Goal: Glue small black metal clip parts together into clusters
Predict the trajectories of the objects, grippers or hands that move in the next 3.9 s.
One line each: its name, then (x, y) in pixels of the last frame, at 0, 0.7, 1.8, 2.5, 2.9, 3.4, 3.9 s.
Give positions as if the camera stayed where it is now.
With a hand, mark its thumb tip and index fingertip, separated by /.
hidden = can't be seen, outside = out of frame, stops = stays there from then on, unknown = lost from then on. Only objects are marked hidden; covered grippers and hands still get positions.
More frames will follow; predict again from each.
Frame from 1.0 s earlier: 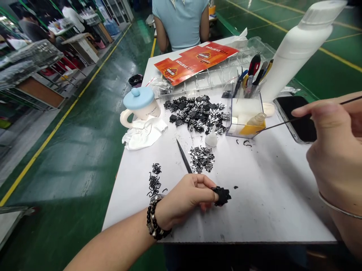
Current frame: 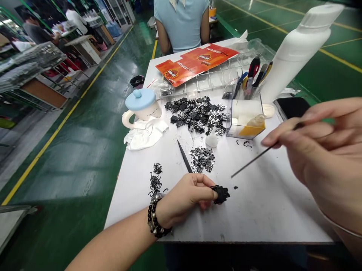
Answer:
thin black applicator stick: (266, 151) (244, 168) (236, 170) (264, 109) stops
right hand: (277, 138)/(312, 121) (250, 161)/(268, 149) (246, 160)/(261, 151) unknown

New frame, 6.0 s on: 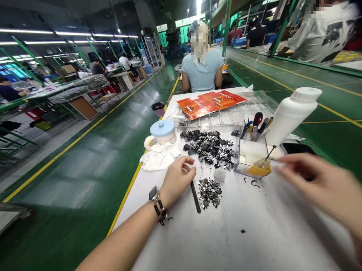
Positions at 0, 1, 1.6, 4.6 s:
black and silver clip cluster: hidden (228, 210) (221, 213) (225, 216)
small white glue squeeze bottle: (219, 174) (258, 181) (271, 182) (276, 231)
left hand: (196, 167)/(195, 163) (238, 225)/(233, 206) (226, 219)/(230, 210) (232, 229)/(229, 208)
right hand: (277, 168)/(277, 164) (259, 172)/(256, 184) (277, 181)/(272, 184) (277, 251)/(272, 239)

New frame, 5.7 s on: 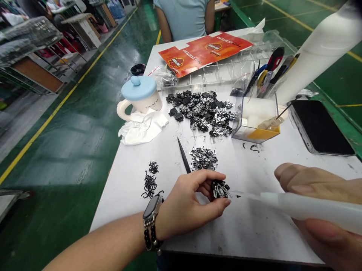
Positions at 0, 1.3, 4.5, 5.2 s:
small white glue squeeze bottle: hidden (312, 159) (232, 142) (232, 142)
small black and silver metal piece: hidden hidden (240, 173) (239, 191)
left hand: (229, 202)/(225, 180) (227, 205)/(228, 182) (227, 211)/(223, 182) (232, 210)/(226, 178)

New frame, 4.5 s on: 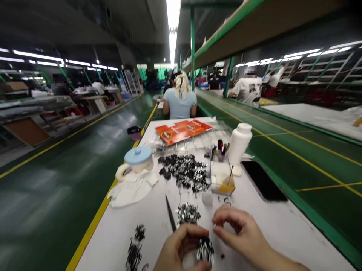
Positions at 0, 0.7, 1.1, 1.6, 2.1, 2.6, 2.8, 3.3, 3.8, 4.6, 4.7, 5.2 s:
black and silver clip cluster: (205, 250) (202, 242) (206, 245) (206, 246) (206, 246) (205, 246) (206, 246) (206, 247) (206, 245) (206, 247) (206, 247) (204, 244)
small black and silver metal piece: (215, 224) (214, 241) (211, 245) (210, 245) hidden hidden hidden hidden hidden hidden hidden hidden
left hand: (210, 269)/(205, 237) (211, 260)/(204, 229) (213, 266)/(204, 233) outside/(205, 234) (213, 265)/(204, 234) (212, 266)/(205, 234) (213, 266)/(206, 234) (213, 268)/(206, 235) (213, 264)/(204, 237) (215, 264)/(204, 239) (214, 264)/(204, 240) (212, 257)/(202, 238)
right hand: (214, 231)/(213, 230) (214, 240)/(213, 237) (213, 247)/(211, 242) (211, 247)/(210, 244) (209, 245)/(209, 246) (209, 247)/(209, 245) (210, 248)/(209, 247) (210, 248)/(210, 250) (209, 240)/(212, 252) (211, 244)/(214, 257) (212, 244)/(216, 258) (218, 253)/(210, 252)

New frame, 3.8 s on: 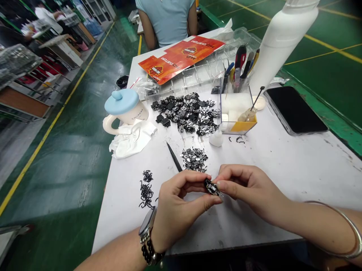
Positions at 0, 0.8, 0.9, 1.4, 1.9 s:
black and silver clip cluster: (212, 187) (212, 189) (212, 189) (210, 187) (206, 178)
left hand: (220, 202)/(209, 180) (222, 203)/(210, 182) (222, 202)/(210, 182) (219, 197)/(207, 181) (211, 189)/(206, 168)
right hand: (217, 184)/(220, 193) (219, 188)/(222, 197) (220, 188)/(224, 198) (226, 194)/(217, 195) (228, 196)/(209, 181)

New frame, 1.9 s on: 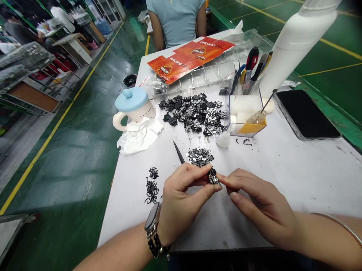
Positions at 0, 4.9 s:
left hand: (219, 188)/(214, 167) (206, 190)/(202, 158)

